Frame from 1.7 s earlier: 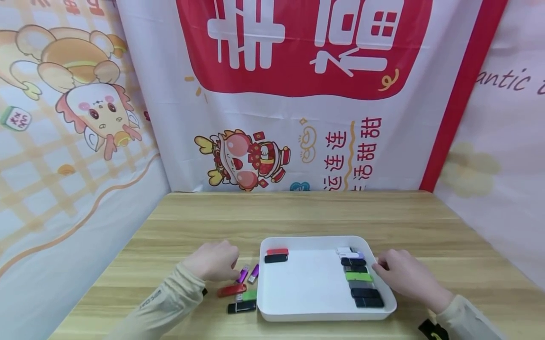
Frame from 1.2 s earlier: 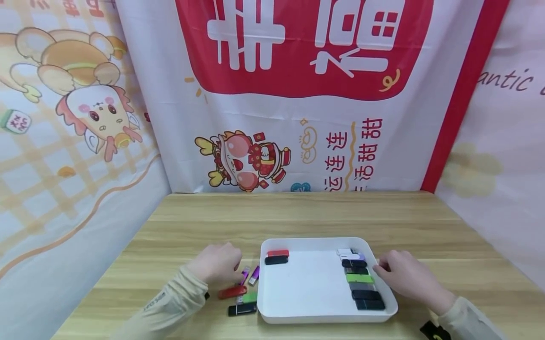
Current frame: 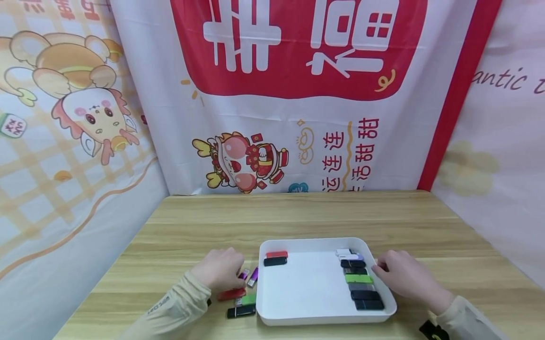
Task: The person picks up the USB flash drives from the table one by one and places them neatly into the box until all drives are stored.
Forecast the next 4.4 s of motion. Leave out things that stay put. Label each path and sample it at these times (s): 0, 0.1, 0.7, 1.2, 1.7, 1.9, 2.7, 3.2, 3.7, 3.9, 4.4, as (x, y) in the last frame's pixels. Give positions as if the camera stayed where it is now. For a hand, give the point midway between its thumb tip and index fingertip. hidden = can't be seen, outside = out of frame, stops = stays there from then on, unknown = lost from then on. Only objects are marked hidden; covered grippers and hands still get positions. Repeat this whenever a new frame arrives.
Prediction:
purple USB flash drive: (244, 275) (244, 275) (242, 275) (241, 277) (240, 274) (239, 273) (237, 271) (236, 262) (252, 250) (264, 252) (278, 254)
left hand: (237, 282) (237, 281) (232, 279) (234, 282) (231, 282) (228, 280) (226, 275) (223, 267) (243, 258) (254, 260) (268, 261)

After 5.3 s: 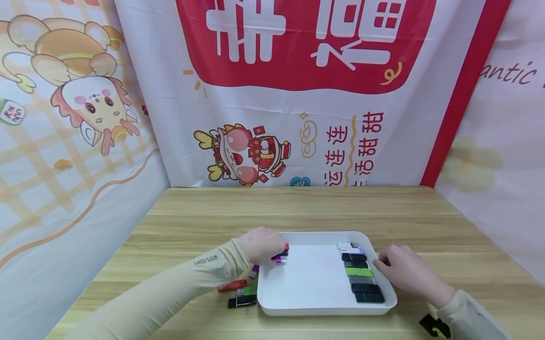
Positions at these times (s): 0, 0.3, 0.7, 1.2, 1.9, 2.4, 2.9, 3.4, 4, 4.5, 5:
left hand: (269, 260) (268, 260) (269, 259) (268, 249) (232, 251) (222, 271) (223, 279) (219, 284) (220, 288) stops

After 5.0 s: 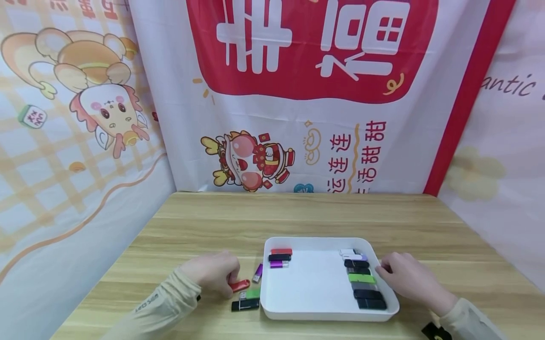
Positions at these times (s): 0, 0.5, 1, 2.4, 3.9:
rounded red USB flash drive: (239, 285) (240, 287) (240, 286) (237, 279) (250, 254)
left hand: (225, 290) (226, 291) (225, 291) (224, 285) (239, 262)

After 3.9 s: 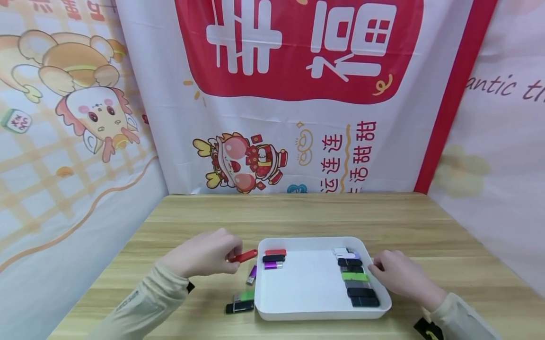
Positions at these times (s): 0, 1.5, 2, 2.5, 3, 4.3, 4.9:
rounded red USB flash drive: (244, 256) (276, 269) stops
left hand: (233, 264) (268, 271) (265, 268) (268, 267) (268, 264) (233, 270) (243, 275)

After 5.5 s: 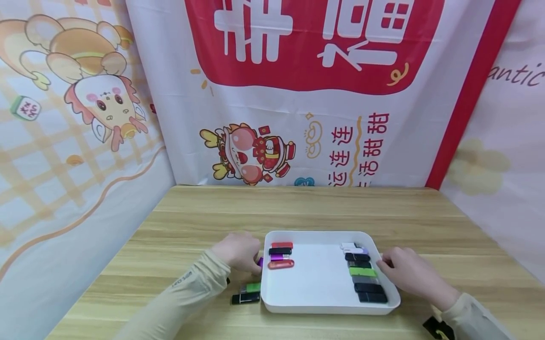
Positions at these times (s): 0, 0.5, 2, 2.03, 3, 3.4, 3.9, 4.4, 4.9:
purple USB flash drive: (260, 263) (259, 261) (258, 265) (258, 265) (253, 245) (257, 237) (271, 243) (284, 256) (285, 266)
left hand: (251, 268) (253, 269) (249, 269) (249, 269) (242, 251) (244, 244) (262, 249) (273, 263) (276, 271)

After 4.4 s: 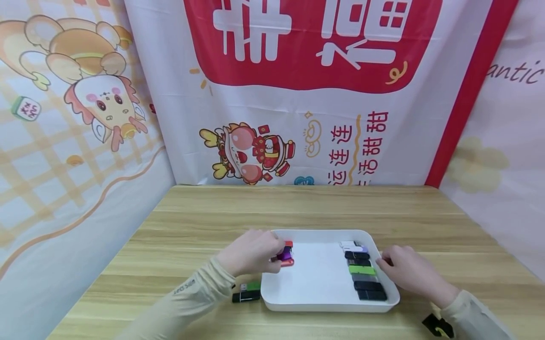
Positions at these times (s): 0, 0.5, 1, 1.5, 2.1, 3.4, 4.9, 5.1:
purple USB flash drive: (284, 255) (285, 265) (284, 268) (282, 269) stops
left hand: (273, 261) (276, 270) (274, 271) (273, 271) (271, 268) (244, 258) (239, 279) (239, 281)

